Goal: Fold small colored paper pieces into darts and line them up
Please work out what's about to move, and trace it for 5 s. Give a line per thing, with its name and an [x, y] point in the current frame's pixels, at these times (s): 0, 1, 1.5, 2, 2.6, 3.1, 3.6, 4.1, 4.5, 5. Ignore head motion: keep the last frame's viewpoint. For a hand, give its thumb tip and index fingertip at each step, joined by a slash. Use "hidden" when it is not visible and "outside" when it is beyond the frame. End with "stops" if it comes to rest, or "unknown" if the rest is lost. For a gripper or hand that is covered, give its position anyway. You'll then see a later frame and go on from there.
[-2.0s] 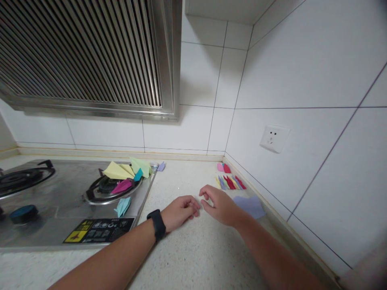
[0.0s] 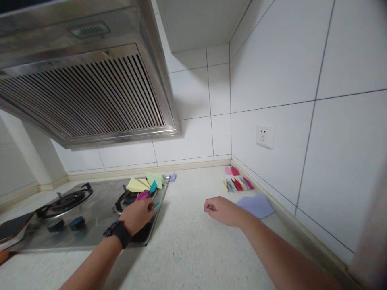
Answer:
light blue folded paper piece: [157, 206] [197, 205] [195, 203] [197, 201] [197, 203] [198, 204] [197, 202] [195, 201] [196, 199] [197, 195]
left hand: [153, 208]/[154, 207] [197, 202]/[197, 207] [195, 198]/[196, 207] [196, 201]/[196, 207] [199, 204]/[199, 211] [201, 208]/[203, 215] [200, 206]/[205, 213] [198, 202]/[203, 207] [193, 195]/[202, 204] [193, 196]/[195, 202]
right hand: [208, 211]/[206, 213] [200, 198]/[202, 203] [200, 199]/[202, 204] [201, 200]/[203, 204] [202, 199]/[202, 201] [201, 198]/[201, 199] [202, 196]/[199, 193] [201, 200]/[196, 196] [205, 199]/[198, 194] [202, 198]/[203, 202]

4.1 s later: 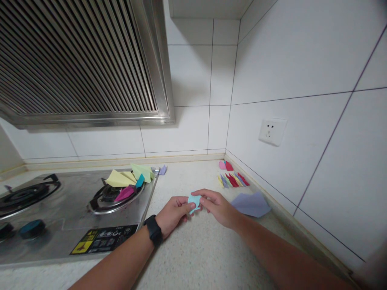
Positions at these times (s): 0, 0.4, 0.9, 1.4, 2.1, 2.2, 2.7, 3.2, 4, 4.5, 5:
light blue folded paper piece: [194, 202] [195, 200] [195, 194] [194, 200] [197, 202] [197, 203] [198, 201] [198, 199] [198, 199] [197, 195] [194, 193]
left hand: [197, 203]/[201, 208] [191, 195]/[200, 204] [190, 195]/[191, 201] [195, 202]/[194, 206] [194, 200]/[194, 209] [194, 200]/[194, 209] [195, 202]/[195, 210] [194, 200]/[194, 208] [196, 199]/[195, 205] [191, 195]/[191, 200] [183, 188]/[186, 192]
right hand: [199, 200]/[192, 195] [203, 198]/[194, 192] [200, 197]/[199, 202] [199, 197]/[201, 203] [199, 195]/[200, 201] [199, 195]/[200, 200] [201, 193]/[202, 198] [202, 192]/[201, 199] [201, 192]/[201, 197] [202, 192]/[202, 194] [202, 191]/[202, 193]

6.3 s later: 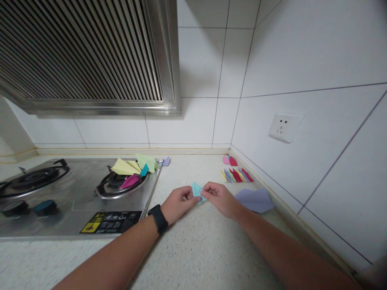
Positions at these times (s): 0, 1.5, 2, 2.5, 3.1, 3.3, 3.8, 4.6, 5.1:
light blue folded paper piece: [198, 191] [195, 171] [227, 156] [227, 160] stops
light green paper airplane: [146, 162] [146, 162] [146, 162] [146, 162] [146, 162] [146, 162] [146, 162] [146, 162] [154, 165]
left hand: [200, 198]/[196, 201] [198, 173]/[195, 179] [227, 158]/[225, 161] [228, 162]/[224, 165] [227, 163]/[224, 165] [227, 162]/[224, 164] [223, 160]/[221, 164] [177, 198]/[176, 199] [148, 164]/[156, 159]
right hand: [202, 193]/[203, 195] [210, 186]/[207, 183] [216, 183]/[216, 177] [215, 184]/[215, 175] [215, 184]/[212, 177] [215, 184]/[212, 177] [213, 185]/[209, 180] [200, 203]/[195, 204] [199, 199]/[196, 200]

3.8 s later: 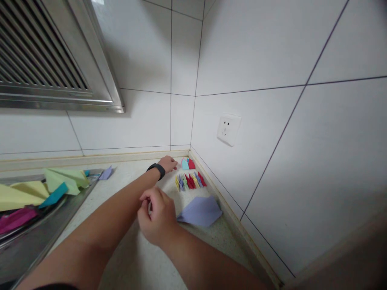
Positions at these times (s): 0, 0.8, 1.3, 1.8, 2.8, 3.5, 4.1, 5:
light green paper airplane: [67, 180] [67, 180] [79, 181] [83, 154] [141, 210] [138, 210] [139, 225] [139, 204]
teal folded paper piece: [54, 196] [54, 196] [60, 199] [67, 203] [67, 208] stops
left hand: [178, 164]/[176, 168] [92, 236]/[94, 235] [51, 186]/[71, 174] [56, 159]/[70, 155] [109, 219]/[119, 220] [108, 217]/[117, 221] [109, 223]/[120, 223] [91, 201]/[110, 218]
right hand: [148, 206]/[141, 201] [133, 232]/[124, 236] [131, 227]/[126, 230] [136, 221]/[129, 222] [141, 203]/[143, 202] [140, 207]/[143, 194] [156, 192]/[154, 187] [156, 195]/[149, 199]

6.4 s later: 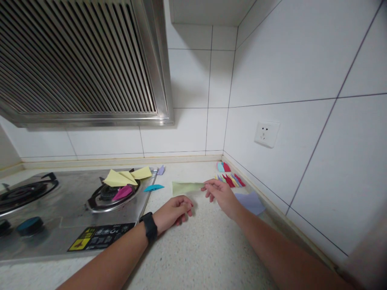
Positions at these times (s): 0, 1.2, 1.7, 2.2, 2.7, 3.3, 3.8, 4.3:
light green paper airplane: [187, 188] [189, 194] [193, 186] [199, 175] [194, 187] stops
left hand: [194, 205]/[193, 207] [194, 207]/[193, 213] [195, 209]/[194, 215] [196, 210]/[195, 216] [196, 210]/[195, 217] [196, 211]/[195, 214] [195, 211]/[195, 205] [179, 191]/[181, 183]
right hand: [206, 185]/[204, 186] [208, 185]/[206, 183] [211, 183]/[212, 181] [216, 177]/[216, 178] [214, 179]/[214, 178] stops

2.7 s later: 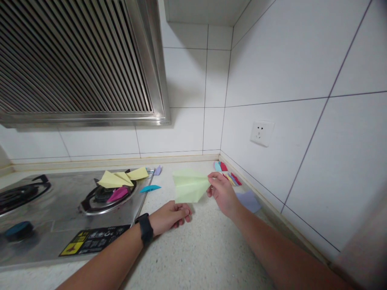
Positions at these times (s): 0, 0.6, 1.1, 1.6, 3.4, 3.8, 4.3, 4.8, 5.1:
light green paper airplane: [190, 187] [190, 186] [190, 187] [191, 188] [183, 212] [181, 191] [183, 179] [183, 181] [183, 184]
left hand: [192, 210]/[191, 217] [192, 211]/[192, 214] [191, 211]/[191, 205] [175, 191]/[177, 184] unknown
right hand: [210, 179]/[210, 178] [208, 180]/[210, 176] [209, 180]/[210, 176] [209, 181]/[210, 177] [193, 197]/[194, 191] [193, 197]/[193, 192] [219, 177]/[218, 176] [199, 203]/[193, 199] [201, 206]/[191, 198]

